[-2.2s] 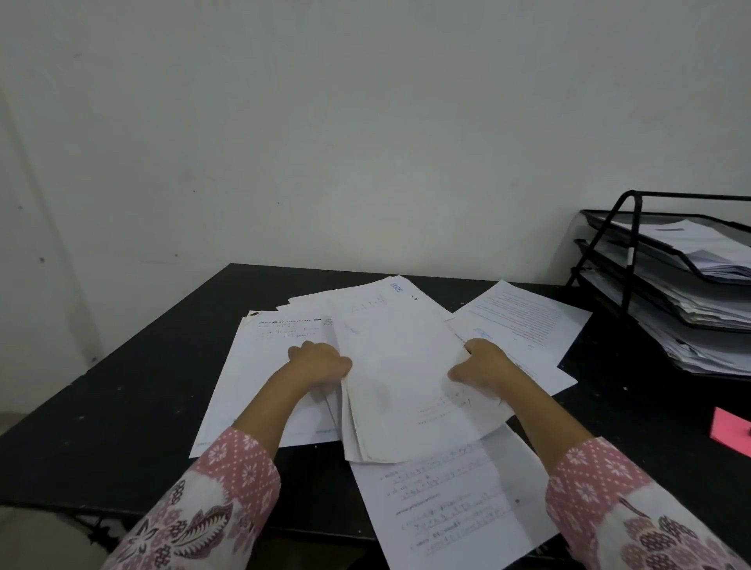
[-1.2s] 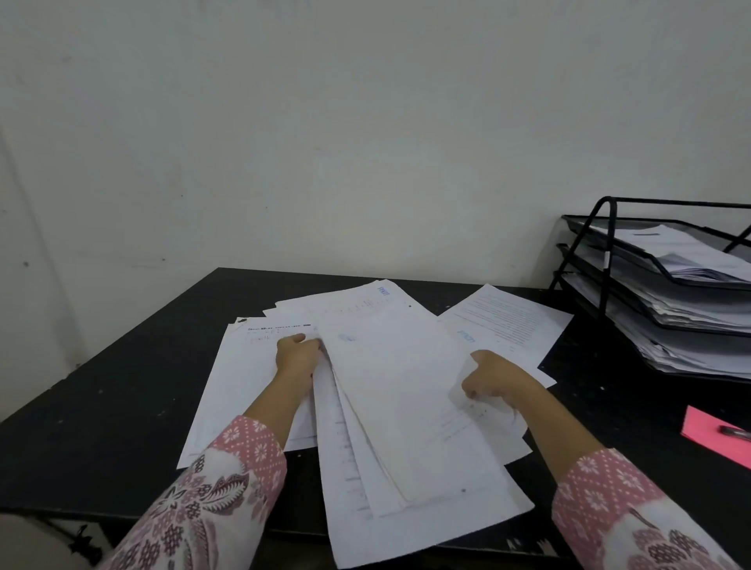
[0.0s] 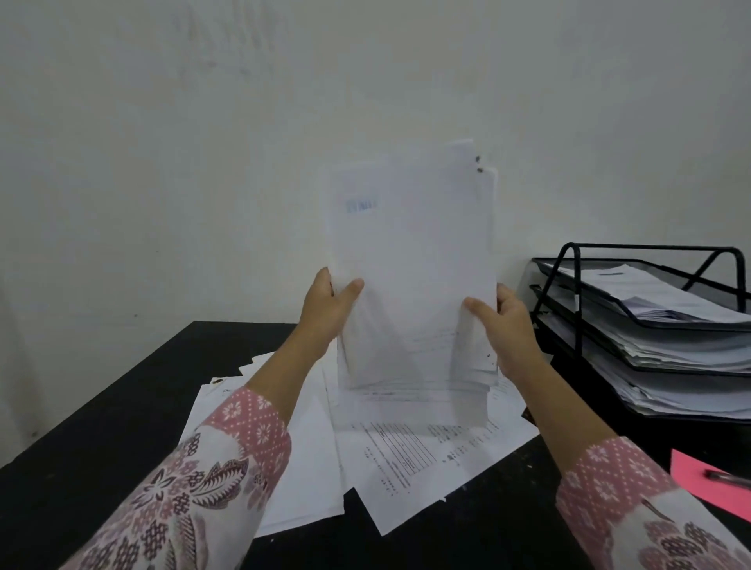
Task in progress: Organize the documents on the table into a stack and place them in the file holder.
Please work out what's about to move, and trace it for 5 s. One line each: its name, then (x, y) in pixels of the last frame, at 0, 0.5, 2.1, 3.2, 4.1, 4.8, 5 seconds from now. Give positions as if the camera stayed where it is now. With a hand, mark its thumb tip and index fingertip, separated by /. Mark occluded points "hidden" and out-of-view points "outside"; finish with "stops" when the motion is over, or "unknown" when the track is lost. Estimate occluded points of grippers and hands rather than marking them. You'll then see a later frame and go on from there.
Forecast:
stack of white papers with mostly blank top sheet: (413, 276) (421, 337) (641, 455) (665, 389) (649, 391) (666, 383) (666, 383)
left hand: (357, 275)/(350, 274) (363, 304)/(362, 309) (594, 440)/(599, 433) (647, 391)/(641, 381) (625, 388)/(612, 386) (409, 397)/(408, 383) (324, 399)/(327, 385)
right hand: (467, 296)/(467, 287) (479, 307)/(479, 305) outside outside (722, 391)/(741, 391) (484, 401)/(492, 398) (436, 417)/(471, 402)

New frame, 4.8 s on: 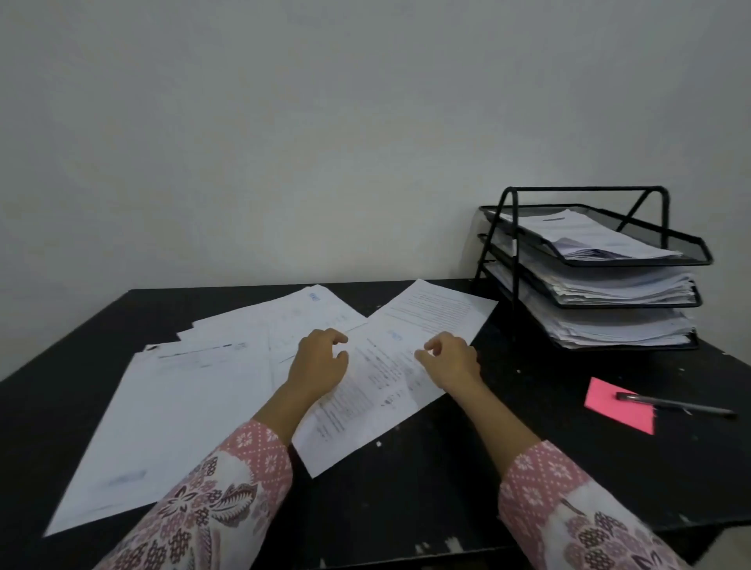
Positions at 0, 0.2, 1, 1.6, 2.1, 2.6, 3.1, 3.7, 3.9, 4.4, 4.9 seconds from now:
stack of white papers with handwritten letterhead sheet: (182, 417) (182, 417) (273, 410) (281, 411) (299, 390) (364, 359) (344, 372) (344, 382) (350, 353) (383, 350) (396, 352)
left hand: (344, 349)/(344, 336) (258, 358)/(262, 344) (245, 358)/(244, 346) (249, 371)/(200, 367) (253, 345)/(241, 323) (261, 321)/(260, 321) (226, 377)/(188, 365) (280, 355)/(270, 336) (285, 338)/(274, 317) (285, 335)/(275, 322) (294, 338)/(286, 336)
right hand: (416, 347)/(426, 344) (370, 366)/(408, 350) (343, 373)/(374, 349) (346, 373)/(370, 349) (352, 348)/(374, 336) (387, 347)/(388, 339) (371, 354)/(373, 348) (367, 355)/(373, 354) (379, 338)/(388, 349) (410, 332)/(416, 326) (424, 333)/(430, 325)

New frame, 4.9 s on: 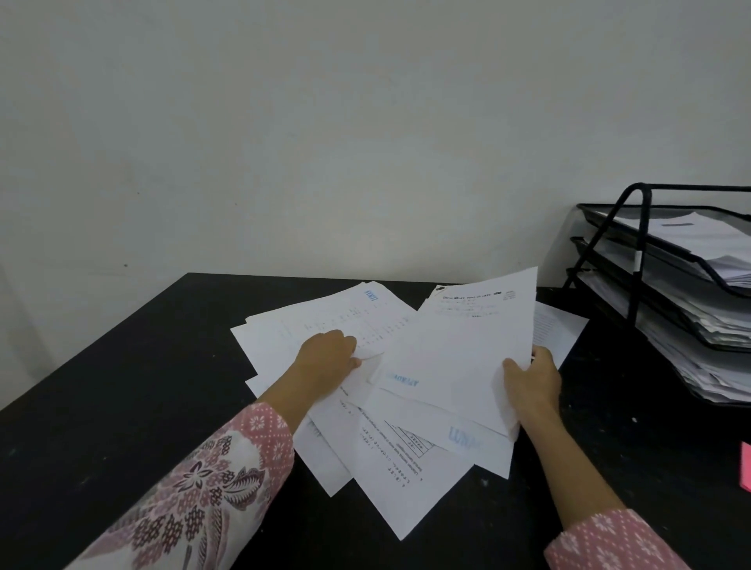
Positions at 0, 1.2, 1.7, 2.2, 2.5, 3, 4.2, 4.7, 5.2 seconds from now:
stack of white papers with handwritten letterhead sheet: (460, 364) (419, 342) (390, 392) (410, 403) (417, 405) (406, 409) (395, 398) (363, 397) (349, 356)
left hand: (360, 349)/(349, 344) (307, 339)/(294, 356) (347, 368)/(302, 351) (372, 375)/(326, 351) (370, 377)/(319, 353) (348, 374)/(335, 351) (321, 376)/(326, 348) (308, 399)/(310, 363) (291, 372)/(293, 338)
right hand: (516, 359)/(521, 349) (472, 345)/(476, 336) (459, 362)/(488, 362) (490, 358)/(530, 347) (483, 364)/(517, 355) (491, 360)/(534, 343) (480, 345)/(484, 357) (442, 347)/(432, 361) (455, 366)/(475, 364)

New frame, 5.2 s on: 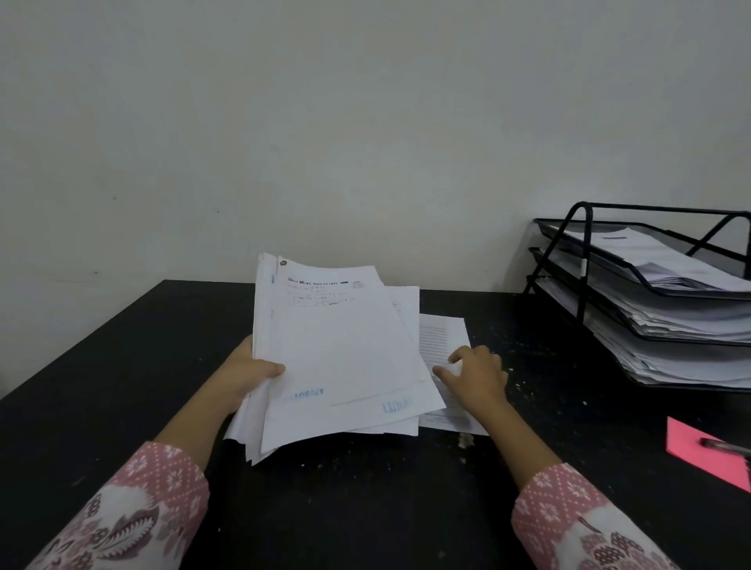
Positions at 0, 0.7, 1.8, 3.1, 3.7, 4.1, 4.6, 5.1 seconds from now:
stack of white papers with handwritten letterhead sheet: (337, 355) (373, 385) (394, 261) (424, 292) (428, 295) (429, 298) (441, 298) (516, 329)
left hand: (282, 371)/(282, 339) (335, 375)/(308, 357) (344, 282)/(326, 262) (351, 235)/(352, 243) (351, 251)/(358, 264) (368, 270)/(362, 268) (385, 300)/(375, 286) (456, 289)/(450, 276)
right hand: (434, 362)/(452, 360) (420, 380)/(457, 364) (467, 280)/(474, 260) (502, 255)/(507, 243) (510, 261)/(502, 263) (494, 280)/(501, 267) (511, 297)/(515, 290) (610, 282)/(614, 277)

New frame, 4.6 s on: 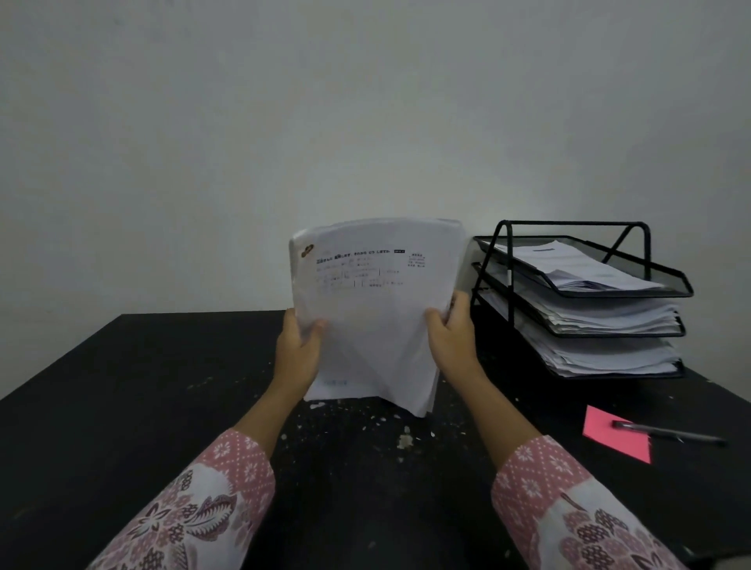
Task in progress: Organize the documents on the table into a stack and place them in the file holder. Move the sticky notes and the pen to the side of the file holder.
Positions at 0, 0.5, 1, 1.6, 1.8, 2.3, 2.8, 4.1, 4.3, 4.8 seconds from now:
stack of white papers with handwritten letterhead sheet: (373, 311) (436, 334) (502, 409) (515, 430) (552, 422) (593, 381) (608, 366) (591, 355) stops
pen with black cap: (668, 433) (668, 433) (668, 433) (668, 433) (668, 433) (668, 433) (668, 433) (668, 433) (668, 433) (631, 414)
left hand: (322, 316)/(314, 305) (384, 302)/(380, 292) (447, 356)/(456, 344) (464, 377)/(467, 368) (483, 409)/(491, 401) (524, 389)/(531, 377) (569, 368)/(568, 366) (521, 402)/(506, 381) (520, 401)/(510, 385) (603, 422)/(585, 402)
right hand: (433, 307)/(435, 300) (511, 288)/(516, 283) (574, 357)/(567, 350) (584, 379)/(574, 379) (623, 368)/(615, 375) (668, 390)/(658, 396) (658, 392)/(651, 386) (628, 363)/(632, 357) (647, 390)/(633, 384) (668, 420)/(662, 418)

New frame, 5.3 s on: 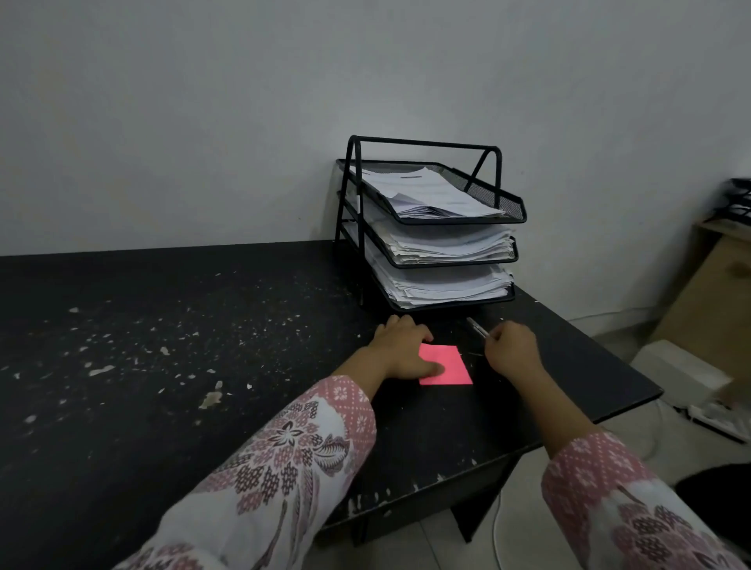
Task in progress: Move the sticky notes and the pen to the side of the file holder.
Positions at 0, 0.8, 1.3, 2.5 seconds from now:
pink sticky note pad: (445, 364) (257, 293) (240, 236) (260, 226)
pen with black cap: (483, 333) (328, 291) (289, 240) (296, 233)
left hand: (441, 366)/(431, 334) (273, 305)/(279, 290) (265, 266)/(262, 251) (278, 260)/(275, 252)
right hand: (496, 338)/(490, 345) (363, 303)/(353, 304) (324, 270)/(317, 262) (328, 255)/(322, 251)

